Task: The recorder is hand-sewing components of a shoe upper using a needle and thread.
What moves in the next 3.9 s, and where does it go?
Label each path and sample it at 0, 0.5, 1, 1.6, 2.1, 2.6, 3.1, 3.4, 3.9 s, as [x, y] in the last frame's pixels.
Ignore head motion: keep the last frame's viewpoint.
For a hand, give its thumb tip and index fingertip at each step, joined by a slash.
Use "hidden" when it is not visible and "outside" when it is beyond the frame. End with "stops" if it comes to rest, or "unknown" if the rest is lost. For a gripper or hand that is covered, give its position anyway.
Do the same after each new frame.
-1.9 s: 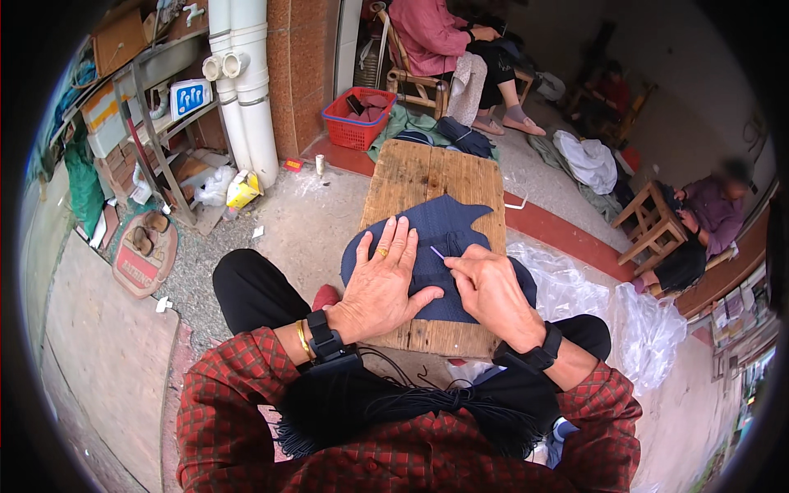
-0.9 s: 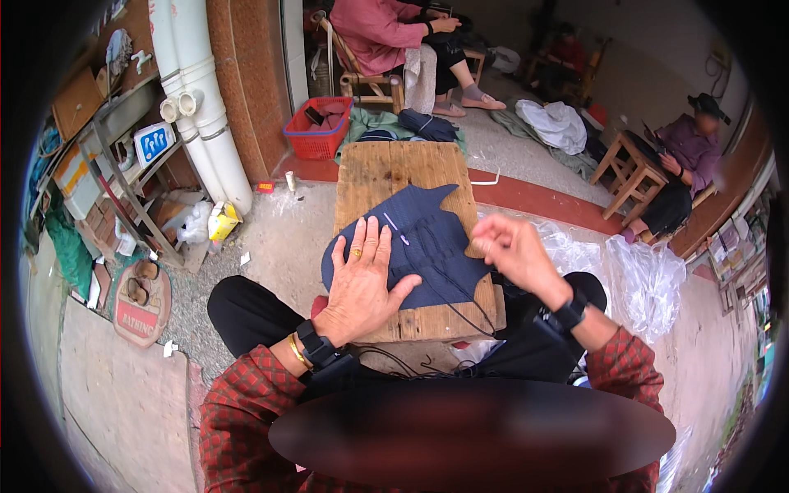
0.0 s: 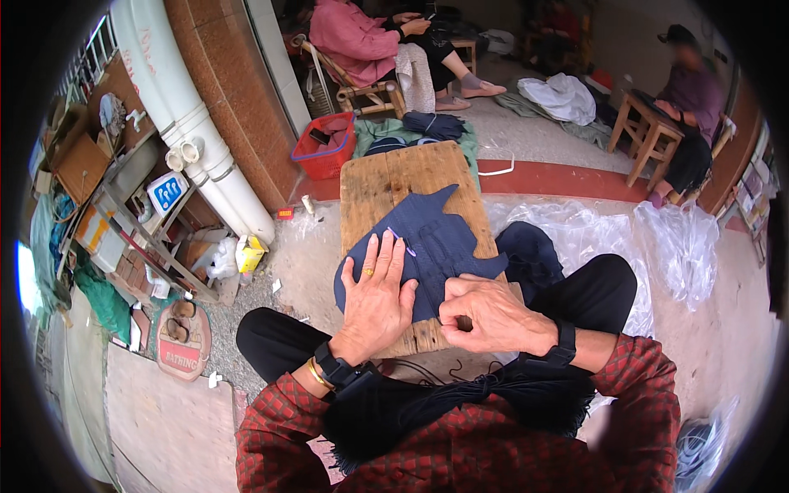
navy fabric shoe upper: [419, 253] [420, 261] [420, 268] [413, 266] [422, 283] [425, 286] [431, 290] [422, 295] [414, 292]
purple needle: [402, 243] [402, 243] [407, 240] [400, 209] [416, 203] [557, 136] [532, 172] [439, 244] [446, 274]
dark lacing cord: [434, 296] [455, 329] [455, 329] [454, 337] [441, 311] [500, 191] [516, 219] [440, 290] [430, 301]
left hand: [409, 285]/[398, 242] [399, 287]/[412, 256] [393, 285]/[417, 260] [397, 289]/[413, 262] [396, 296]/[412, 271] [397, 301]/[418, 279] [417, 308]/[424, 273] [415, 320]/[423, 272] [421, 350]/[422, 274]
right hand: [448, 329]/[463, 325] [440, 221]/[433, 219] [408, 228]/[413, 222] [400, 216]/[410, 221] [414, 184]/[418, 204] [564, 120]/[557, 128] [531, 164]/[524, 170] [451, 246]/[451, 257] [451, 279]/[454, 268]

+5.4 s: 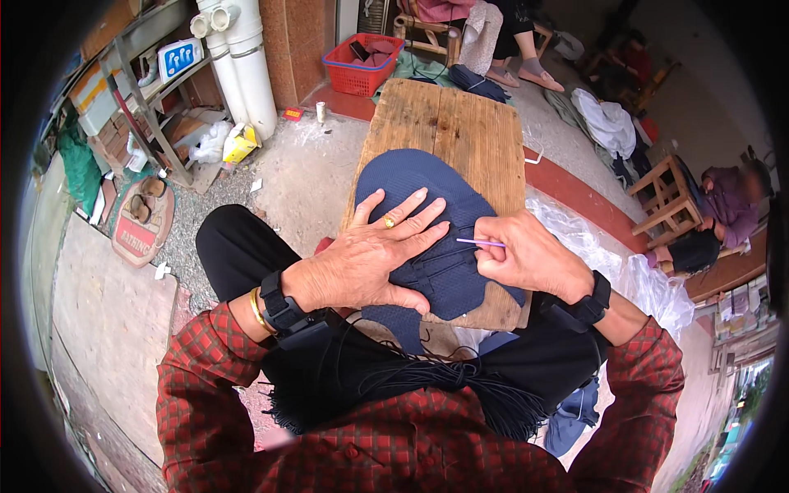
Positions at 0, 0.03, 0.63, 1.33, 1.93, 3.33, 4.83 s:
navy fabric shoe upper: [425, 237] [426, 237] [429, 241] [426, 242] [429, 243] [440, 247] [450, 216]
purple needle: [481, 243] [481, 243] [492, 248] [487, 257] [492, 229] [631, 178] [676, 266]
dark lacing cord: [438, 261] [438, 261] [439, 258] [430, 258] [432, 259] [580, 229] [601, 279]
right hand: [483, 255]/[494, 251] [483, 255]/[494, 251] [491, 249]/[497, 248] [487, 263]/[500, 260] [494, 244]/[500, 240] [627, 191]/[611, 181] [667, 279]/[653, 269]

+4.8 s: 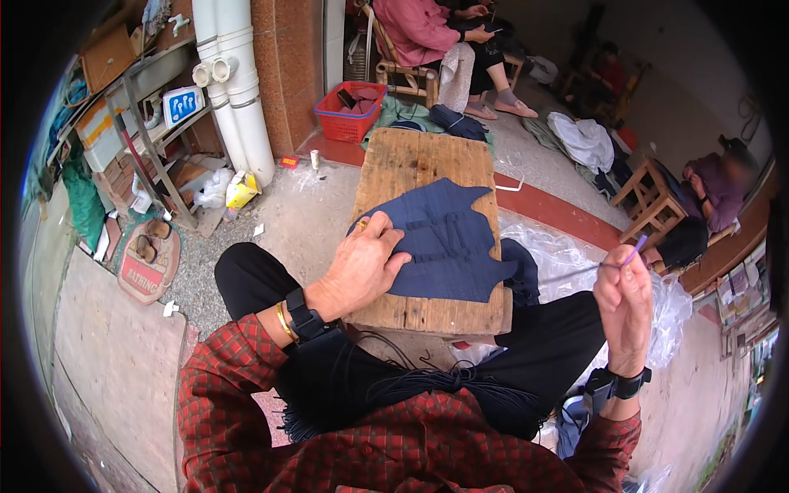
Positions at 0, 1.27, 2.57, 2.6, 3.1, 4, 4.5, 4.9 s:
navy fabric shoe upper: [434, 243] [419, 263] [412, 259] [412, 259] [417, 263] [413, 264] stops
purple needle: [635, 250] [584, 223] [402, 250] [401, 250] [401, 251] [400, 253] [386, 258] [382, 259]
dark lacing cord: [567, 275] [557, 287] [420, 275] [419, 275] [424, 263] [414, 272] stops
left hand: [402, 260]/[399, 236] [396, 288]/[384, 241] unknown
right hand: [627, 263]/[614, 258] [597, 228]/[593, 221] [413, 256]/[421, 246] [413, 256]/[421, 245] [431, 250]/[431, 245] [425, 262]/[431, 235] [434, 266]/[431, 238] [434, 268]/[431, 238]

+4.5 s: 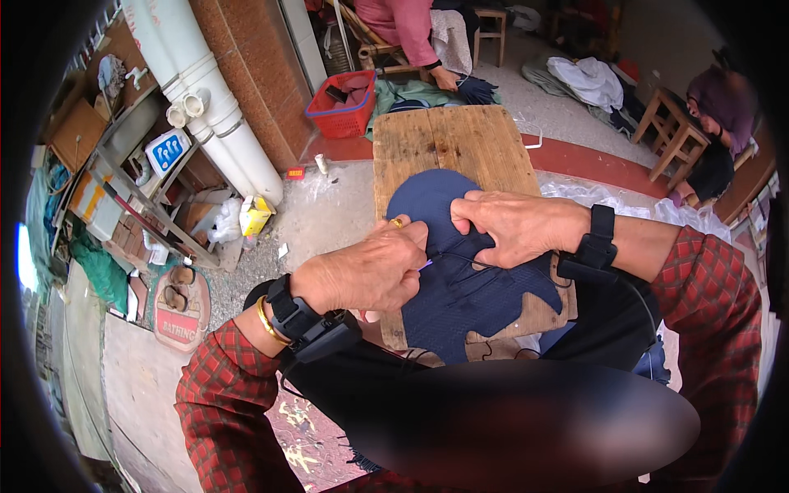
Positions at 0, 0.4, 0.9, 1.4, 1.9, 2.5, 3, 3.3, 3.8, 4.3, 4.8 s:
navy fabric shoe upper: [456, 265] [454, 263] [455, 268] [454, 261] [476, 283] [482, 276] [485, 278] [487, 269] [487, 273] [481, 271] [475, 252]
purple needle: [425, 265] [421, 267] [415, 275] [397, 247] [452, 207] [549, 110] [577, 100] [615, 120] [609, 163] [530, 247] [518, 285]
dark lacing cord: [459, 271] [459, 271] [467, 267] [476, 263] [484, 259] [513, 188] [554, 165] [588, 188] [599, 218] [506, 247] [515, 217]
left hand: [402, 278]/[393, 278] [392, 282]/[385, 279] [396, 293]/[383, 290] [395, 273]/[387, 255] [425, 282]/[439, 256] [447, 305]/[461, 249] [444, 303]/[466, 248] [454, 295]/[475, 247] [473, 312]/[505, 283] [471, 316]/[476, 258] [485, 298]/[461, 243]
right hand: [481, 260]/[471, 229] [481, 263]/[470, 229] [430, 277]/[423, 259] [415, 257]/[419, 244] [464, 227]/[470, 220] [544, 125]/[545, 128] [580, 115]/[580, 116] [607, 141]/[606, 137] [603, 179]/[599, 177] [545, 258]/[545, 249] [535, 297]/[531, 286]

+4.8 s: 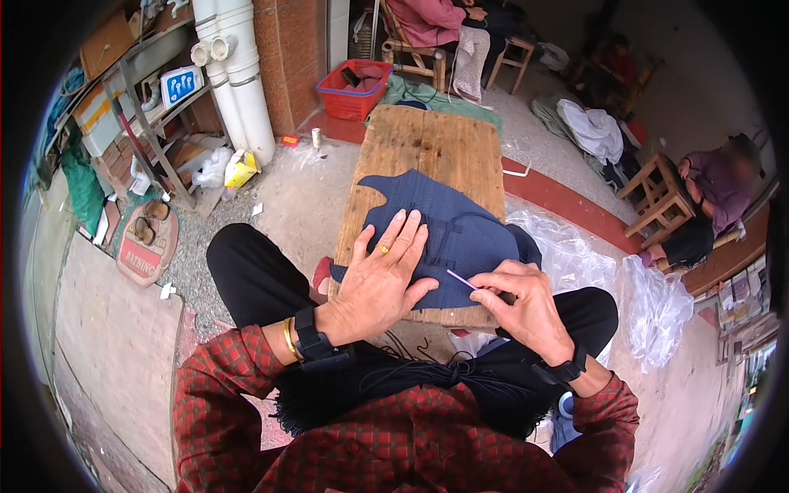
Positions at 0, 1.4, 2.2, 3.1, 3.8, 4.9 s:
purple needle: [464, 281] [447, 267] hidden [432, 211] [441, 215] [442, 216]
dark lacing cord: [475, 219] [472, 222] hidden hidden hidden [467, 276]
right hand: [477, 296]/[476, 284] [453, 286]/[459, 279] [428, 242]/[439, 236] [429, 217]/[440, 223] [440, 226]/[452, 234] [437, 231]/[436, 235]

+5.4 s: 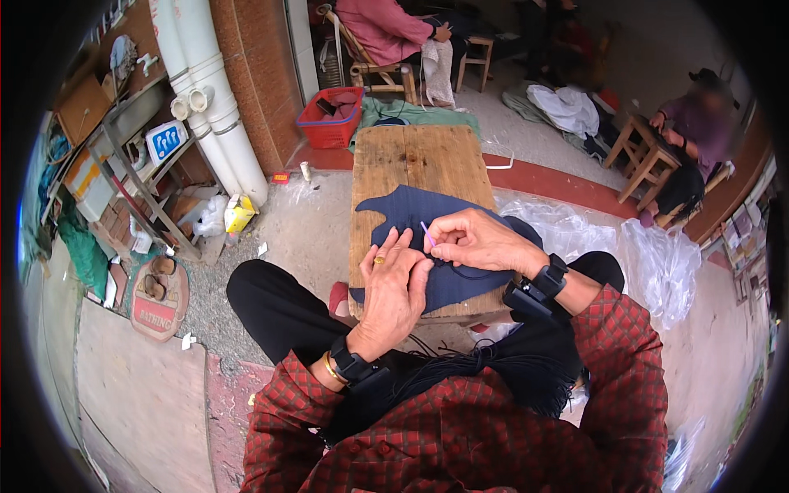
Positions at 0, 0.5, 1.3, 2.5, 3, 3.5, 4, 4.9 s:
navy fabric shoe upper: [432, 249] [428, 247] [430, 248] [432, 247] [434, 247] [440, 249] [446, 260] [449, 259]
purple needle: [429, 234] [416, 230] [423, 238] [466, 228] [473, 253] [478, 159] [449, 143] [446, 192]
dark lacing cord: [466, 274] [463, 254] [457, 224] [463, 251] [459, 230] [469, 237] [465, 211] [456, 238]
left hand: [433, 270]/[422, 261] [420, 277]/[419, 275] [423, 279]/[422, 267] [447, 289]/[455, 266] [443, 288]/[456, 263] [442, 286]/[429, 226] [429, 297]/[438, 278] [448, 281]/[435, 278]
right hand: [434, 251]/[433, 250] [424, 247]/[425, 245] [425, 258]/[424, 252] [479, 236]/[476, 236] [487, 267]/[482, 269] [485, 174]/[477, 185] [454, 149]/[455, 166] [454, 200]/[455, 213]

